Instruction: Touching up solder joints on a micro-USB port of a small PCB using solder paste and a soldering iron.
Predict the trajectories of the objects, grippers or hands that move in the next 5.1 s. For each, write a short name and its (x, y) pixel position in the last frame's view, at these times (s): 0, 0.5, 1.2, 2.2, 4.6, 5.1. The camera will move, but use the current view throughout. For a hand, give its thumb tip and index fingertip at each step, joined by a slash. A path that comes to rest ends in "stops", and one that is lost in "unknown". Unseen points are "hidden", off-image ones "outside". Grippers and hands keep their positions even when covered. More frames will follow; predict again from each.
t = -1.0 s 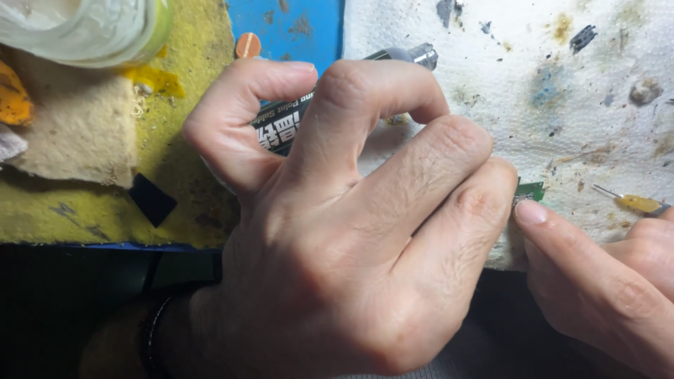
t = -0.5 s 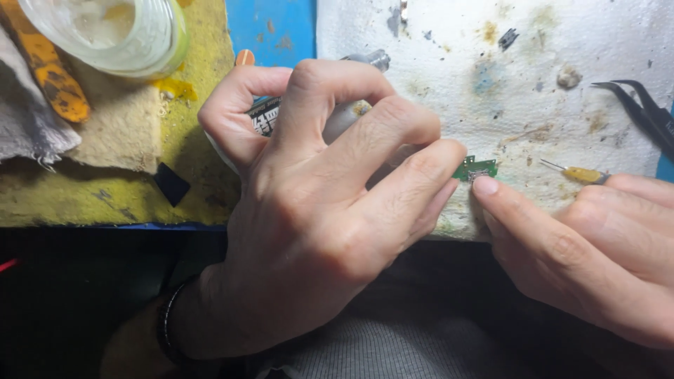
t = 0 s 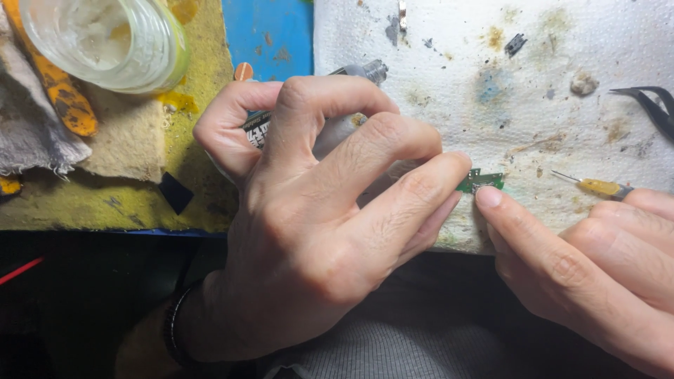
small green PCB with micro-USB port: (482, 182) (478, 182) (473, 182) (459, 191) (455, 263) (463, 260)
left hand: (443, 144)/(439, 170) (451, 152)/(433, 166) (438, 133)/(422, 163) (435, 154)/(414, 174) (418, 246)/(390, 233) (430, 257)/(391, 229)
right hand: (501, 229)/(482, 188) (496, 221)/(485, 178) (497, 226)/(498, 186) (601, 255)/(560, 212) unknown

